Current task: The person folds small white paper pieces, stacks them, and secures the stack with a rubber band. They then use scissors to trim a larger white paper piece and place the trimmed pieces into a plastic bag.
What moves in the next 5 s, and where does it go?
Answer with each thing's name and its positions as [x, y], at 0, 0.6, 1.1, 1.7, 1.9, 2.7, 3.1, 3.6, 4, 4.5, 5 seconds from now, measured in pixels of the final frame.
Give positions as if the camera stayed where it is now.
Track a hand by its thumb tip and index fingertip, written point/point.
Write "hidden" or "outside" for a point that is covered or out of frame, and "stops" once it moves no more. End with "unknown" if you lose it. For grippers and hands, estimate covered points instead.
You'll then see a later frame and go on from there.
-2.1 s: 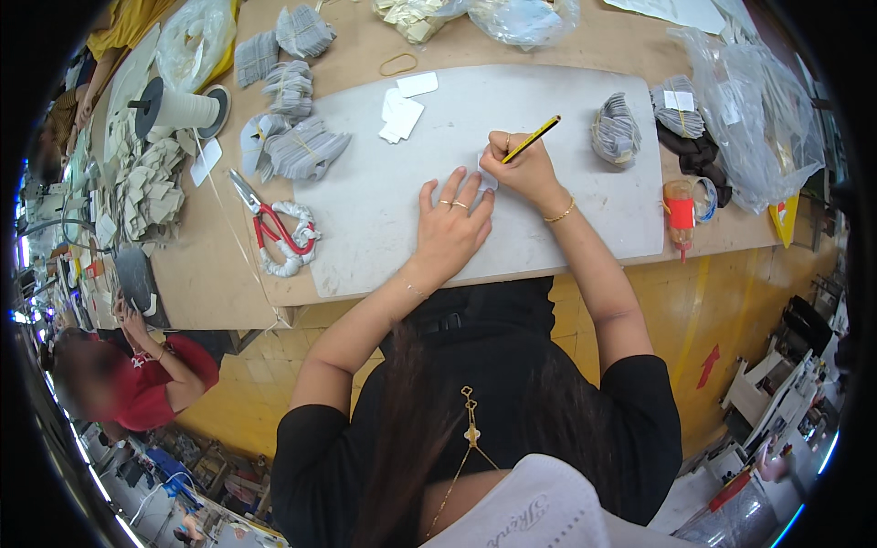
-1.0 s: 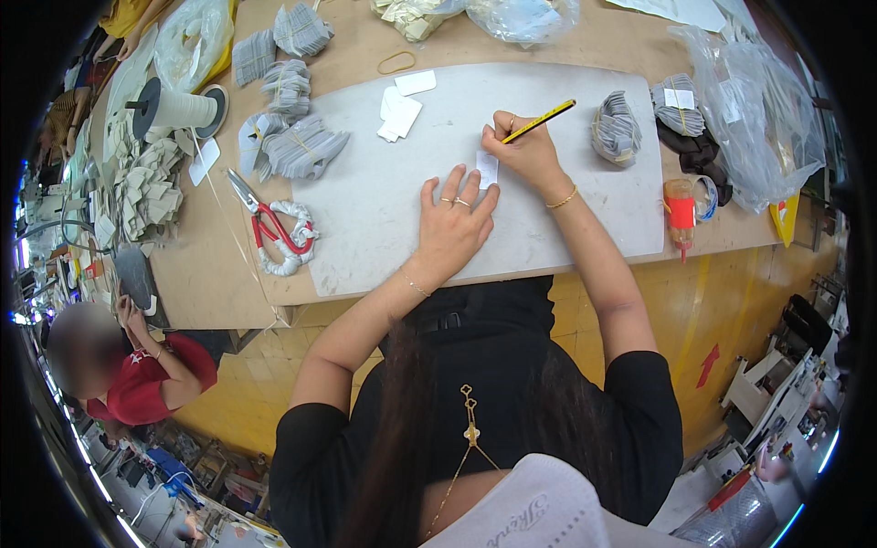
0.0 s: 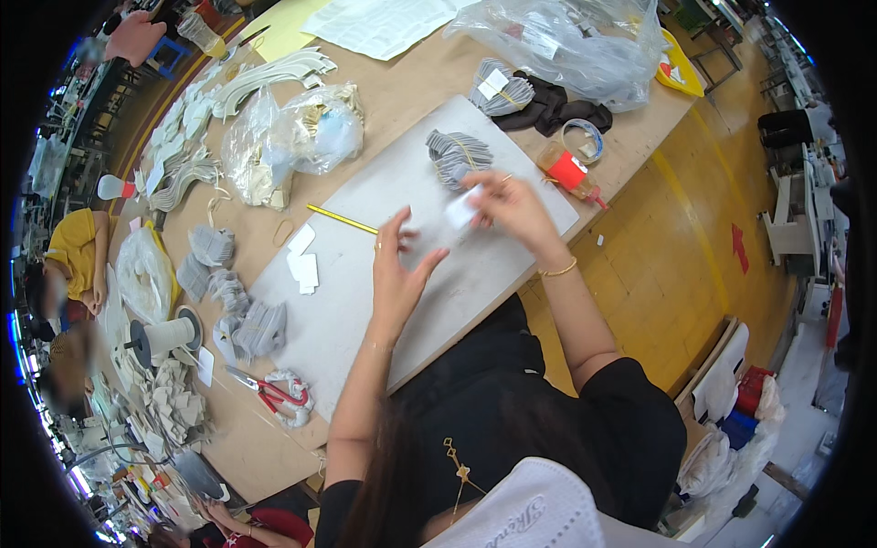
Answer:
small white paper label: [463, 208] [482, 168] [476, 161] [476, 162] [477, 164] [420, 139] [397, 191] [467, 158] [451, 155] [402, 197] [416, 212]
banded bundle of gray fabric pieces: [459, 158] [456, 164] [448, 161] [450, 160] [452, 159] [407, 157] [401, 212] [454, 171] [452, 166] [415, 199] [433, 209]
left hand: [444, 252]/[399, 204] [475, 198]/[414, 130] [466, 189]/[418, 131] [464, 192]/[404, 122] [464, 189]/[406, 121] [417, 165]/[356, 143] [348, 231]/[383, 192] [388, 171]/[427, 140] [409, 157]/[418, 129] [395, 191]/[398, 164] [392, 200]/[407, 178]
right hand: [468, 202]/[460, 192] [487, 166]/[483, 160] [467, 163]/[476, 149] [484, 253]/[489, 234] [484, 253]/[489, 235] [477, 265]/[481, 257] [485, 276]/[482, 270] [567, 207]/[559, 204] [555, 159]/[548, 156] [503, 112]/[498, 111] [546, 61]/[535, 61]

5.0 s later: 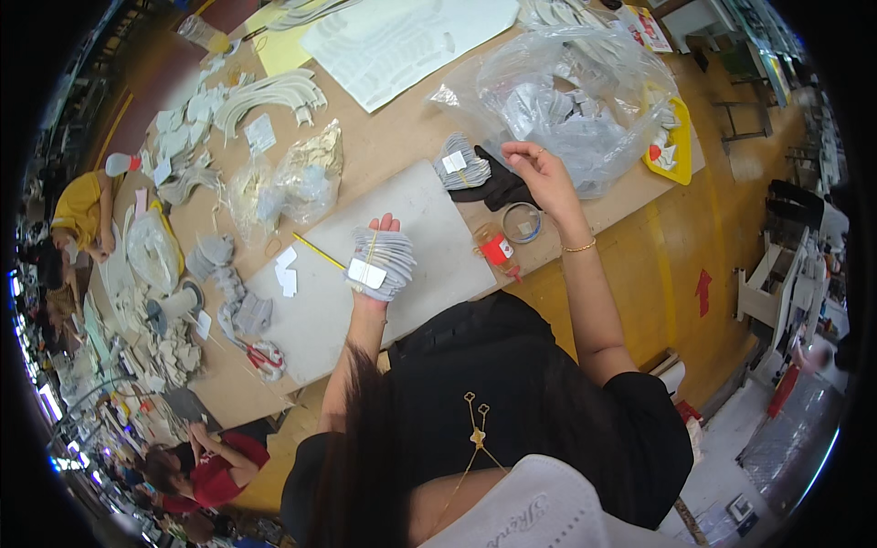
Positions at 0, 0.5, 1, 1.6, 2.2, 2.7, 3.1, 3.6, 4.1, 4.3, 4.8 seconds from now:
small white paper label: [366, 274] [380, 259] [388, 225] [386, 211] stops
banded bundle of gray fabric pieces: [382, 263] [392, 252] [395, 216] [391, 202] stops
second banded bundle of gray fabric pieces: [462, 163] [451, 163] [448, 179] [437, 188] stops
wooden-topped stool: hidden hidden hidden hidden hidden hidden [417, 371] [417, 371] [428, 408] [432, 427] [427, 425]
left hand: [356, 240]/[372, 219] [370, 228]/[388, 211] [373, 177]/[396, 186] [346, 181]/[357, 168] [408, 241]/[373, 213] [419, 265]/[416, 241] [482, 310]/[481, 303] [480, 348]/[467, 337] [504, 412]/[501, 408] [493, 457]/[492, 455] [480, 429]/[474, 419]
right hand: [506, 159]/[499, 151] [444, 157]/[459, 136] [433, 175]/[437, 151] [440, 192]/[439, 160] [495, 191]/[500, 170] [513, 251]/[511, 236] [554, 288]/[550, 284] [520, 338]/[513, 333] [479, 425]/[468, 419] [494, 453]/[484, 448] [479, 397]/[468, 392]

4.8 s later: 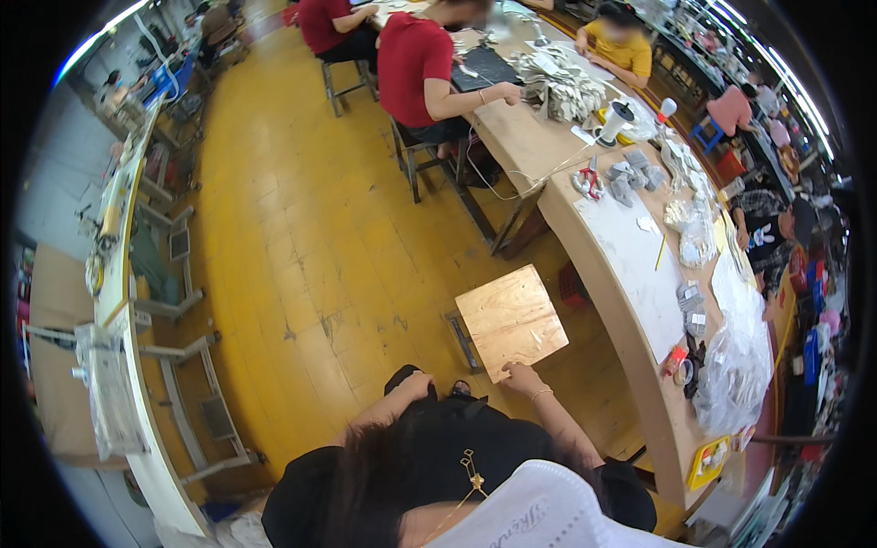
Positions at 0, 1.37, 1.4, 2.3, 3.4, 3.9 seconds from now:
small stack of pale gray pieces: hidden [425, 18] [425, 18] [425, 18] [440, 29] [451, 7]
left hand: [418, 390]/[428, 382] [317, 210]/[315, 214] [312, 198]/[311, 203] [302, 101]/[301, 104] [308, 87]/[307, 93] [310, 92]/[312, 95]
right hand: [503, 382]/[502, 370] [392, 193]/[397, 197] [386, 180]/[392, 184] [377, 33]/[388, 37] [436, 22]/[449, 36] [449, 4]/[458, 11]

